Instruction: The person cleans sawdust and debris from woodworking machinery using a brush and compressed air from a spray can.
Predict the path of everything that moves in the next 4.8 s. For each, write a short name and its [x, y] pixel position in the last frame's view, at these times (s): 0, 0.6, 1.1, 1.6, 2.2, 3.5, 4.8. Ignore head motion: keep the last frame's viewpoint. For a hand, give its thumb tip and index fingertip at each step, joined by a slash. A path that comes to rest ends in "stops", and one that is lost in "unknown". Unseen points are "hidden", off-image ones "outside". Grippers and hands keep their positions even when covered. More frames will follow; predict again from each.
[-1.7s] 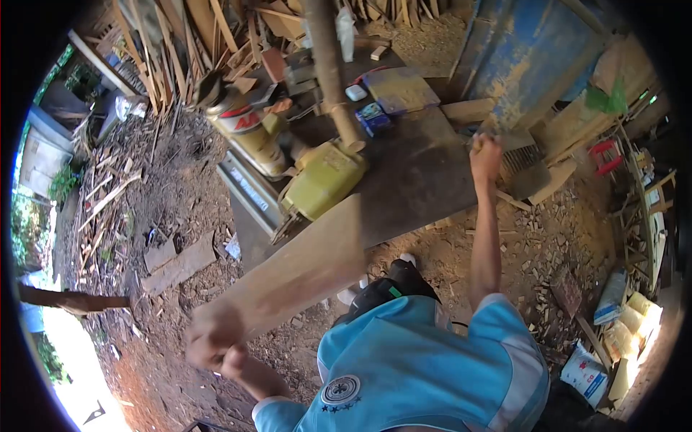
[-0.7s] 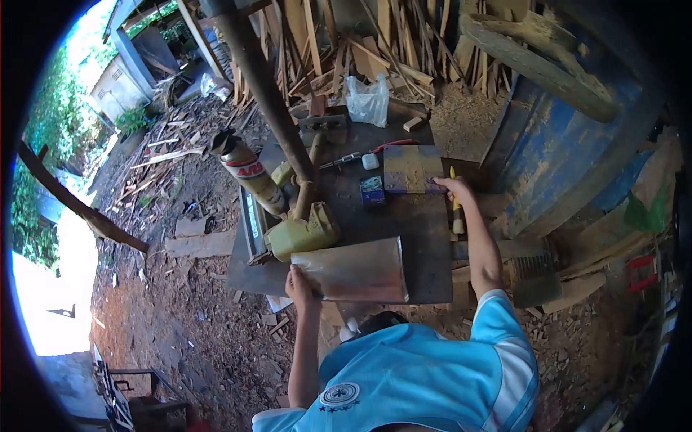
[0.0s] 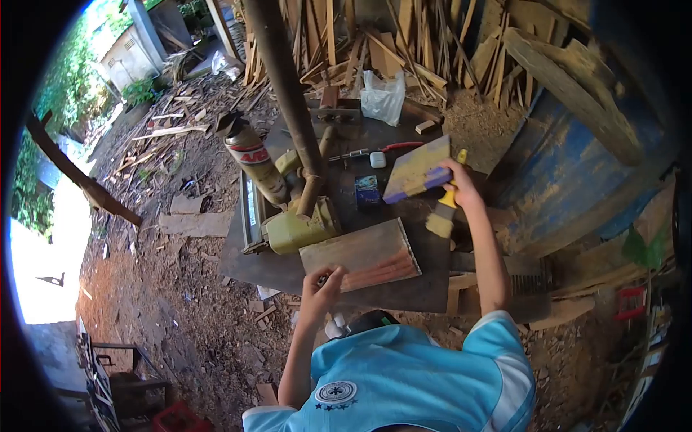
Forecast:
yellow-handled paintbrush: [449, 199] [447, 266] [451, 278] [457, 280] [453, 273] [450, 254] [435, 178]
flat purple and gold tin box: [417, 170] [392, 242] [400, 245] [398, 250] [397, 253] [308, 291] [388, 265]
left hand: [337, 268]/[346, 272] [366, 255]/[364, 259] [374, 234]/[373, 241] [409, 212]/[402, 221] [364, 255]/[354, 266] [275, 309]/[290, 293] [385, 262]/[375, 253]
right hand: [441, 161]/[442, 165] [434, 245]/[434, 240] [437, 250]/[436, 254] [443, 250]/[436, 256] [426, 256]/[435, 258] [468, 232]/[462, 243] [424, 177]/[429, 181]

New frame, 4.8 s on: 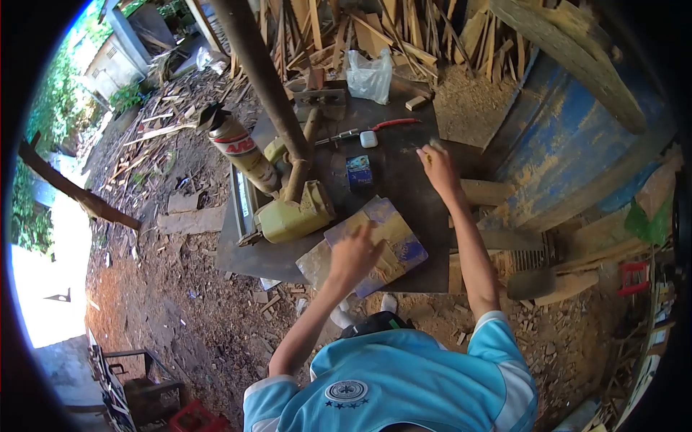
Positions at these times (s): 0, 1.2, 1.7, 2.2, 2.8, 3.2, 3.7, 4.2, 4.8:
yellow-handled paintbrush: [428, 153] [348, 172] [344, 173] [446, 159] [435, 178] [398, 156] [375, 154] [340, 150] [322, 148]
small blue cigarette pack: [359, 172] [267, 266] [290, 260] [283, 265] stops
white earbud case: [369, 139] [369, 139] [369, 139] [369, 139] [375, 145] [365, 206] [324, 235] [310, 235] [318, 260]
left hand: [381, 243]/[370, 235] [272, 274]/[264, 253] [297, 271]/[293, 247] [384, 207]/[388, 195] [372, 143]/[371, 143] [352, 189]/[367, 193] [320, 214]/[330, 210] [295, 215]/[314, 214] [316, 263]/[322, 253]
right hand: [416, 153]/[422, 157] [349, 166]/[351, 166] [349, 166]/[353, 167] [442, 161]/[446, 161] [429, 178]/[430, 174] [390, 148]/[396, 151] [376, 146]/[378, 146] [339, 142]/[340, 144] [318, 146]/[319, 150]

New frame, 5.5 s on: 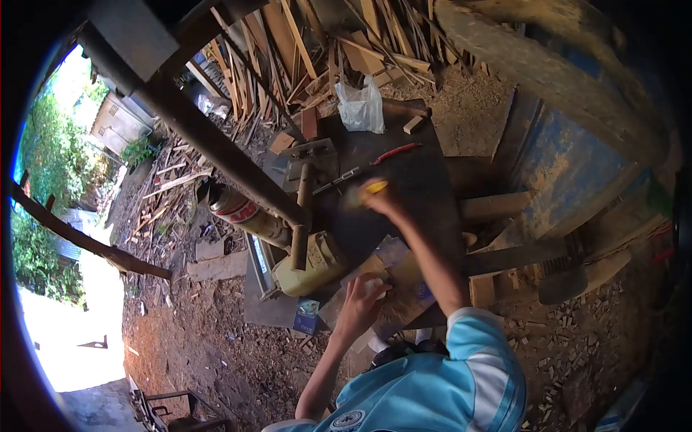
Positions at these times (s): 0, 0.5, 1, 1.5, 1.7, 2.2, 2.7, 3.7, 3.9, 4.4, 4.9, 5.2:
yellow-handled paintbrush: [364, 193] [434, 175] [438, 149] [495, 181] [510, 174] [513, 211] [523, 257] [524, 289] [578, 274] [661, 196] [668, 222] [578, 275]
white earbud case: [374, 287] [371, 230] [373, 231] [374, 231] [372, 231] [373, 231] [364, 234] stops
left hand: [380, 302]/[388, 287] [374, 235]/[375, 224] [374, 237]/[371, 226] [378, 234]/[372, 224] [378, 234]/[372, 225] [379, 231]/[372, 220] [500, 304]/[505, 284] [436, 384]/[439, 377] [455, 365]/[459, 360] [485, 298]/[487, 282] stops
right hand: [366, 187]/[366, 187] [428, 173]/[432, 175] [433, 144]/[436, 145] [490, 179]/[491, 183] [500, 184]/[504, 179] [506, 214]/[505, 211] [516, 265]/[514, 259] [530, 290]/[528, 288] [570, 276]/[569, 272] [650, 218]/[654, 216] [659, 231]/[663, 231] [574, 273]/[574, 275]

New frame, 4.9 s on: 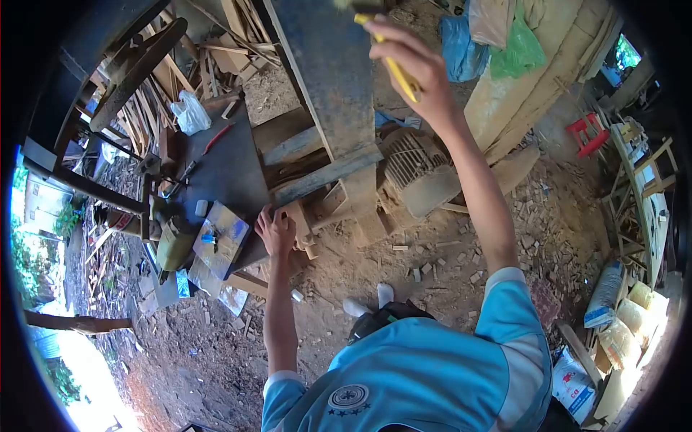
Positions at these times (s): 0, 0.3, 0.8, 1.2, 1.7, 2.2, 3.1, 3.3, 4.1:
yellow-handled paintbrush: [385, 49] [369, 168] [254, 98] [226, 19] [217, 15] [114, 12] [165, 296] [185, 274] [394, 219]
left hand: [289, 220]/[282, 211] [290, 220]/[281, 210] [304, 234]/[300, 233] [305, 237]/[299, 237] [307, 237]/[305, 236] [325, 334]/[324, 332] [367, 366]/[367, 363] [382, 384]/[381, 380] [391, 296]/[390, 287]
right hand: [379, 67]/[375, 62] [363, 168]/[361, 170] [249, 107]/[256, 101] [225, 27]/[225, 21] [214, 22]/[214, 12] [98, 35]/[93, 24] [168, 296]/[162, 294] [194, 262]/[172, 267] [401, 224]/[394, 221]

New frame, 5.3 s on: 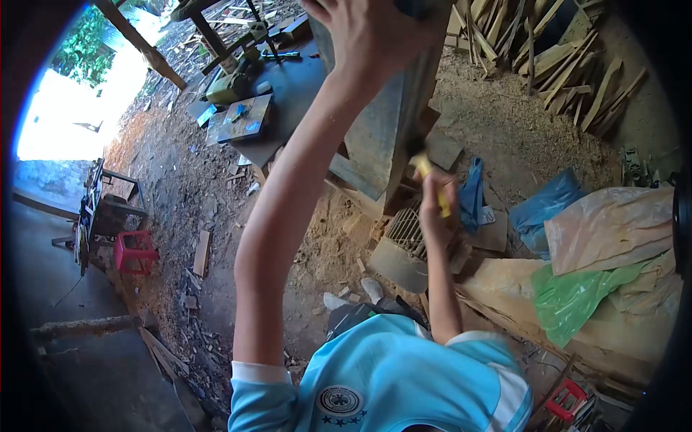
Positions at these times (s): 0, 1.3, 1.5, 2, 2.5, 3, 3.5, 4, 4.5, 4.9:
yellow-handled paintbrush: [428, 177] [451, 72] [441, 91] [464, 43] outside [433, 117] [478, 62] [496, 36] [439, 147] [502, 57]
right hand: [427, 175]/[428, 174] [452, 68]/[450, 64] [445, 79]/[442, 78] [459, 38]/[459, 30] outside [436, 109]/[435, 105] [478, 64]/[465, 58] [484, 38]/[479, 33] [437, 139]/[435, 137] [503, 61]/[497, 59]

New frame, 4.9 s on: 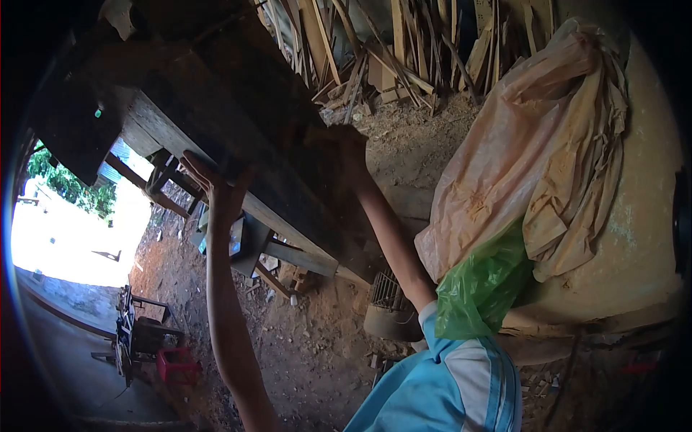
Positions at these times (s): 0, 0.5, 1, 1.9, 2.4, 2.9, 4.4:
yellow-handled paintbrush: [324, 136] [347, 168] [355, 198] [351, 217] [347, 193] [356, 193] [348, 205]
left hand: [250, 173]/[217, 156] [252, 170]/[193, 155] [251, 173]/[200, 157] [254, 174]/[192, 159] unknown
right hand: [326, 139]/[323, 141] [342, 161]/[349, 161] [347, 205]/[347, 196] [339, 208]/[341, 197] [344, 184]/[346, 183] [363, 181]/[366, 181] [342, 207]/[343, 199]

